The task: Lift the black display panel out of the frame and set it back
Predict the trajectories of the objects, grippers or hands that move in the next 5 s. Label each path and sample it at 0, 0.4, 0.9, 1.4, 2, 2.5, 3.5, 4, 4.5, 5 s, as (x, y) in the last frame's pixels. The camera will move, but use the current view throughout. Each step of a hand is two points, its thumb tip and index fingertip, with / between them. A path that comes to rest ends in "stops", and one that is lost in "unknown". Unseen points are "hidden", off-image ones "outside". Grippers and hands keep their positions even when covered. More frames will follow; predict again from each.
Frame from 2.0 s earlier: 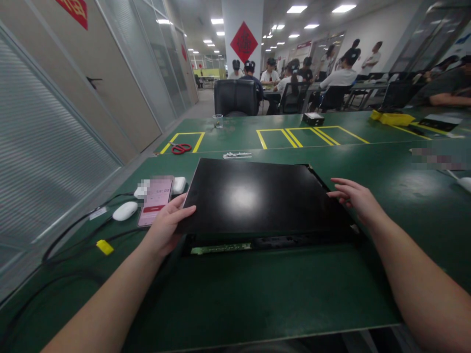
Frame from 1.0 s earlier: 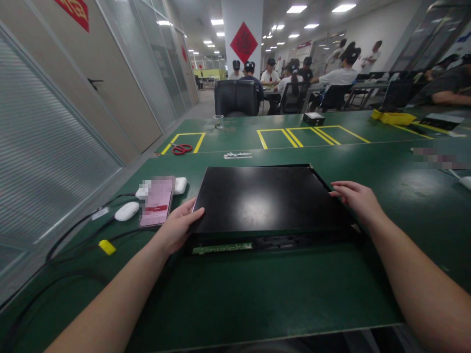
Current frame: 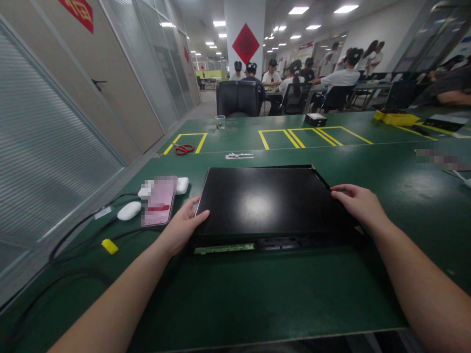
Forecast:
left hand: (215, 213)/(207, 198) (215, 213)/(206, 196) (216, 214)/(208, 199) (217, 215)/(209, 200) (216, 216)/(208, 200) (213, 212)/(208, 199) (211, 220)/(206, 206) (211, 220)/(207, 207) (211, 225)/(208, 201) (208, 242)/(216, 216)

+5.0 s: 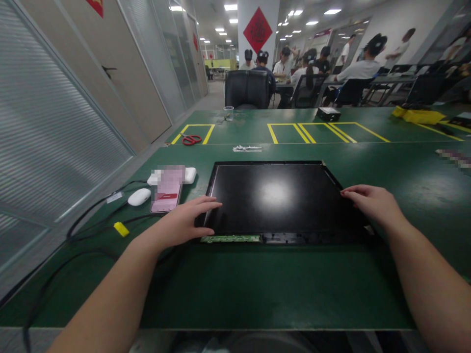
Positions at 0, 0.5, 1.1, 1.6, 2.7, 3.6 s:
left hand: (214, 231)/(222, 206) (215, 230)/(224, 214) (214, 230)/(223, 210) (212, 209)/(212, 193) (210, 199)/(200, 184) (219, 198)/(218, 191)

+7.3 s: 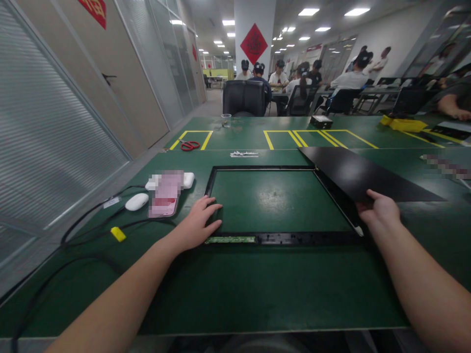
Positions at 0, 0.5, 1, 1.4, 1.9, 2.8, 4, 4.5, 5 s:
black display panel: (361, 175) (334, 175) (308, 175) (287, 178) (282, 162) (278, 187) (276, 187) (275, 189) (269, 195)
left hand: (220, 221)/(222, 209) (220, 221)/(223, 208) (200, 190)/(202, 185) (200, 200)/(201, 183) (202, 197)/(193, 179) (215, 209)/(207, 193) (213, 211)/(206, 198) (215, 211)/(207, 198) (212, 206)/(203, 192)

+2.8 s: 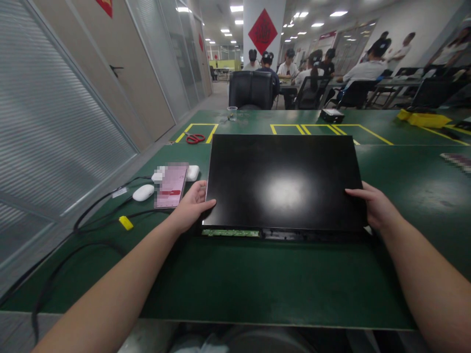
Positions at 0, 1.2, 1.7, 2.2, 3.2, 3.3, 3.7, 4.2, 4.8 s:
black display panel: (284, 181) (282, 182) (281, 184) (275, 189) stops

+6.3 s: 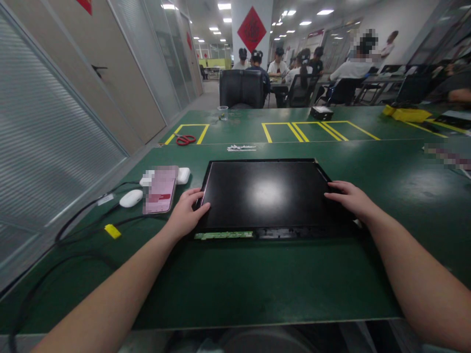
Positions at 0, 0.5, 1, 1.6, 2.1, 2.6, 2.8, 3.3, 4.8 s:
left hand: (210, 204)/(208, 196) (210, 204)/(208, 191) (202, 204)/(198, 192) (201, 205)/(202, 196) (201, 203)/(200, 197) (202, 193)/(198, 199) (201, 196)/(199, 199) (197, 195)/(202, 196) (204, 184)/(214, 179)

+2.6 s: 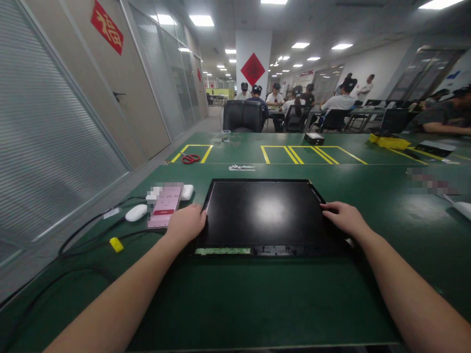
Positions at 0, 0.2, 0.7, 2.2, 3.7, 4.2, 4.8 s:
black display panel: (265, 210) (265, 210) (265, 210) (264, 209) (325, 184) (341, 185) (363, 187)
left hand: (205, 210)/(200, 215) (204, 212)/(201, 215) (200, 211)/(204, 212) (208, 201)/(217, 196) (214, 208)/(219, 204) (219, 212)/(221, 207) (220, 214)/(222, 210)
right hand: (324, 211)/(319, 208) (323, 211)/(319, 208) (321, 213)/(316, 206) (323, 212)/(316, 206) (368, 197)/(371, 192) unknown

